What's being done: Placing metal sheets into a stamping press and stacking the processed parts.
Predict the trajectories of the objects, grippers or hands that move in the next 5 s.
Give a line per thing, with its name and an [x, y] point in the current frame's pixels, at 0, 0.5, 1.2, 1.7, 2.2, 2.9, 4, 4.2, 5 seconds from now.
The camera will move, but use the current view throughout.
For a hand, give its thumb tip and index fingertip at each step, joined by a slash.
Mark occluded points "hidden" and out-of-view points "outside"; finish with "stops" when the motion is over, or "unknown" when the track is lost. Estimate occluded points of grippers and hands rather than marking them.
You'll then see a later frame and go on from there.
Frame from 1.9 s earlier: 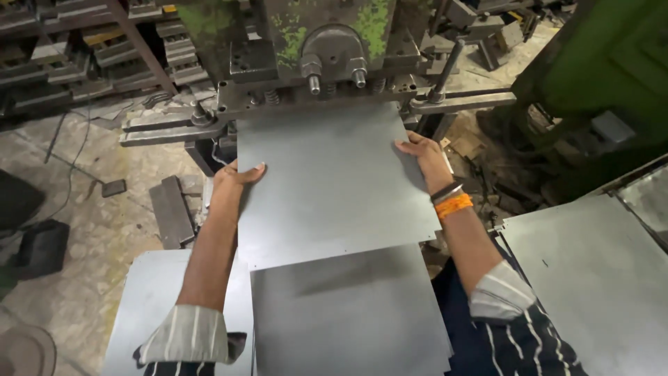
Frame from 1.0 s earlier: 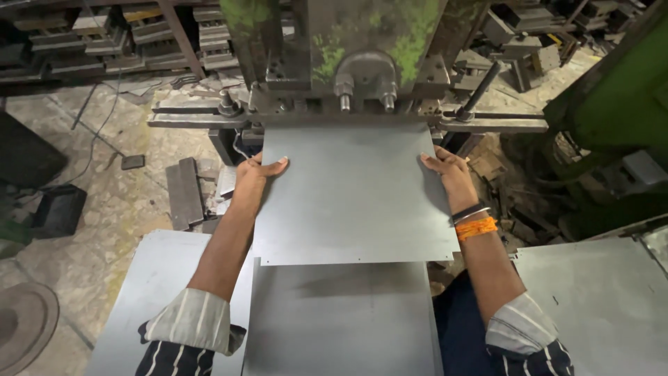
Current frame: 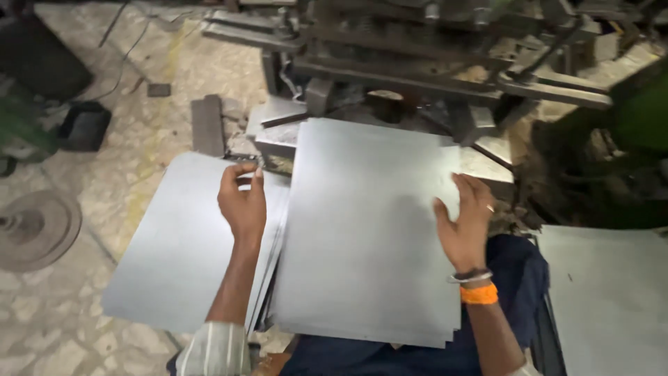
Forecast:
grey metal sheet: [193, 242] [204, 255] [198, 237] [194, 244] [188, 241] [160, 210] [398, 126] stops
left hand: [259, 175]/[253, 168] [144, 218]/[109, 241] [158, 200]/[132, 225] [175, 186]/[133, 202] [167, 178]/[136, 185] [72, 151]/[66, 159] [338, 104]/[329, 97] [345, 101]/[334, 98] [338, 105]/[331, 98]
right hand: [432, 202]/[449, 176] [232, 213]/[235, 207] [230, 238]/[229, 226] [241, 251]/[240, 229] [249, 254]/[238, 233] [229, 228]/[224, 207] [462, 113]/[465, 104] [465, 112]/[468, 104] [466, 118]/[472, 105]

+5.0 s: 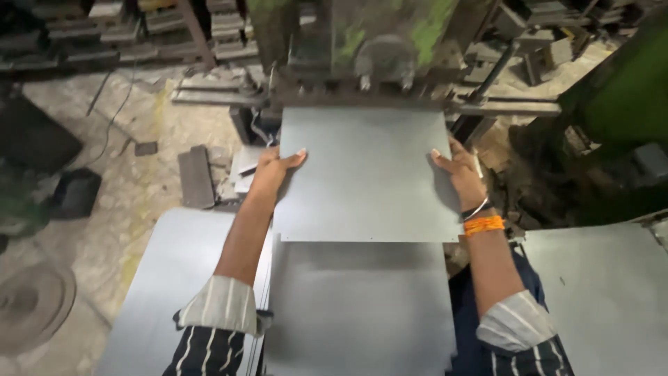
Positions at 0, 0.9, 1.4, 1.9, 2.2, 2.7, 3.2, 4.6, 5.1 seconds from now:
grey metal sheet: [367, 172] [355, 275] stops
grey metal sheet: [172, 287] [172, 287] [172, 287] [143, 328] [121, 323] [115, 321] [142, 344] [389, 187] [381, 180]
left hand: [305, 155]/[297, 148] [200, 257]/[166, 255] [130, 283]/[103, 278] [136, 285]/[111, 312] [109, 288]/[82, 269] [122, 268]/[81, 297] [119, 301]/[99, 327] [313, 170]/[310, 161] [304, 151]/[296, 143]
right hand: [432, 152]/[436, 137] [224, 301]/[217, 288] [206, 312]/[202, 302] [206, 336]/[202, 322] [183, 345]/[173, 335] [200, 361]/[196, 343] [219, 371]/[222, 335] [450, 158]/[449, 146] [446, 152]/[445, 144]

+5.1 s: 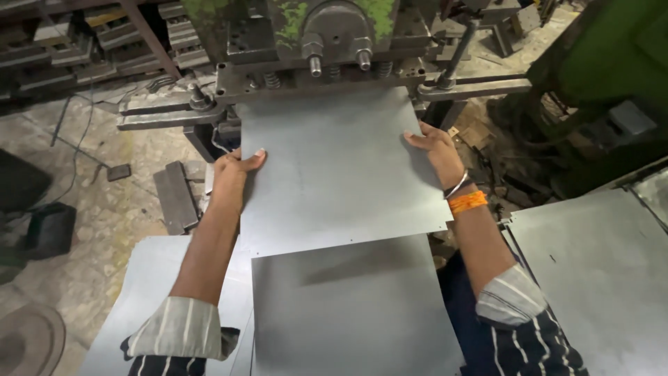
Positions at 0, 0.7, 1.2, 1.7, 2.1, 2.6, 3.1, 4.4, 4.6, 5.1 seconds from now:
grey metal sheet: [339, 172] [337, 171] [334, 240] [333, 290] [331, 286] hidden hidden hidden hidden hidden
stack of grey metal sheets: [350, 315] [350, 315] [350, 315] [350, 315] [334, 278] [332, 273] [409, 291] [603, 307] [604, 296] [604, 296]
left hand: [264, 154]/[256, 147] [262, 148]/[257, 140] [267, 251]/[250, 228] [272, 279]/[247, 254] [276, 263]/[246, 237] [273, 266]/[267, 267] [370, 276]/[363, 271] [571, 280]/[527, 254] [537, 240]/[517, 222] [201, 276]/[196, 275]
right hand: [409, 135]/[408, 127] [400, 133]/[401, 124] [407, 222]/[408, 196] [369, 344]/[370, 306] [359, 343]/[359, 318] [408, 226]/[400, 224] [548, 256]/[542, 260] outside [600, 222]/[633, 199] [250, 269]/[249, 256]

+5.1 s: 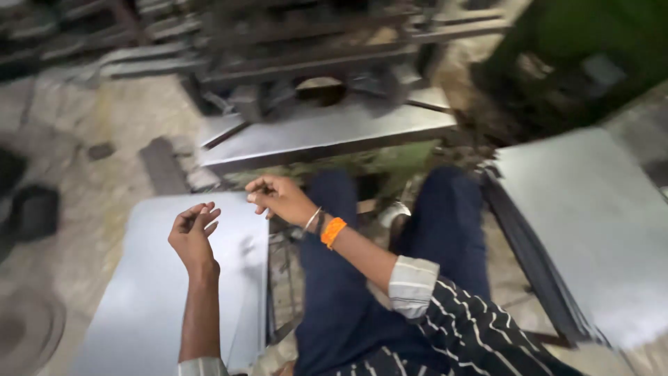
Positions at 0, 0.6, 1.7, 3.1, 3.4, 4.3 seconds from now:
grey metal sheet: [172, 287] [162, 307] [326, 163] [324, 117] [321, 120] [312, 223]
left hand: [206, 209]/[202, 209] [124, 281]/[102, 313] [260, 207]/[243, 176] [259, 112]/[249, 106] [256, 115]/[246, 107] [245, 258]/[242, 246]
right hand: [252, 197]/[249, 188] [220, 280]/[206, 258] [413, 158]/[409, 142] [393, 80]/[391, 70] [389, 86]/[392, 73] [373, 204]/[387, 185]

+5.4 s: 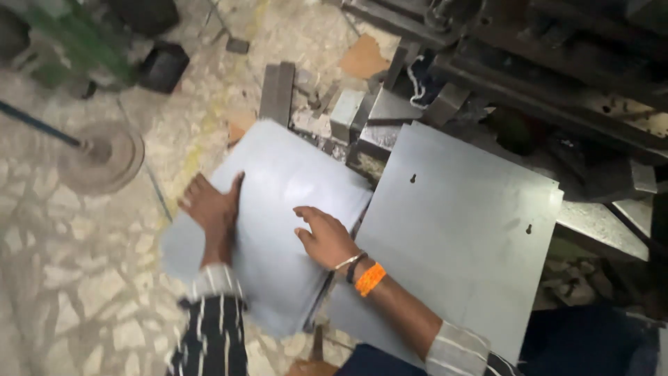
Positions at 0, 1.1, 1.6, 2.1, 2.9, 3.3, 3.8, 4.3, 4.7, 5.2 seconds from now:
grey metal sheet: [269, 225] [265, 226] [266, 222] [260, 218] [246, 199] [233, 202] [234, 198] [443, 246] [596, 221] [572, 171]
left hand: [243, 175]/[200, 175] [314, 165]/[317, 154] [326, 157]/[314, 145] [256, 155]/[205, 139] [242, 148]/[200, 138] [220, 148]/[180, 156] [169, 132]/[160, 138] [284, 156]/[311, 166] [494, 174]/[482, 147] [480, 111]/[467, 90]
right hand: [301, 231]/[297, 211] [286, 271]/[292, 237] [288, 270]/[291, 235] [269, 271]/[267, 255] [280, 272]/[272, 255] [288, 268]/[279, 248] [347, 248]/[344, 222] [531, 263]/[543, 245] [656, 228]/[655, 213] [637, 155]/[641, 149]

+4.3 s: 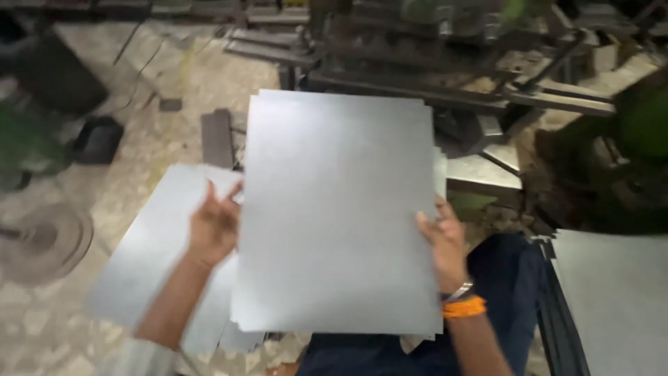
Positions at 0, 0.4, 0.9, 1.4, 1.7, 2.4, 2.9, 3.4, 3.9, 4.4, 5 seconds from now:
grey metal sheet: [339, 214] [437, 158] [421, 129] [425, 127] [423, 130] [367, 229] [351, 227] stops
grey metal sheet: [167, 251] [167, 251] [167, 251] [167, 251] [167, 251] [167, 251] [188, 261] [195, 228] [504, 162] [510, 97] [487, 97]
left hand: [206, 184]/[234, 187] [364, 149]/[357, 133] [354, 107]/[343, 94] [354, 104]/[344, 96] [353, 103]/[343, 96] [307, 223]/[294, 204] [159, 225]/[131, 243] [120, 182]/[121, 193] [314, 162]/[320, 154] [368, 114]/[357, 102] [365, 113]/[353, 100]
right hand: [422, 212]/[430, 196] [500, 159]/[499, 149] [475, 110]/[479, 106] [477, 109]/[481, 110] [476, 112]/[478, 109] [431, 230]/[443, 212] [336, 225]/[333, 205] [321, 232]/[305, 224] [481, 194]/[491, 165] [502, 113]/[502, 99] [503, 117]/[504, 110]

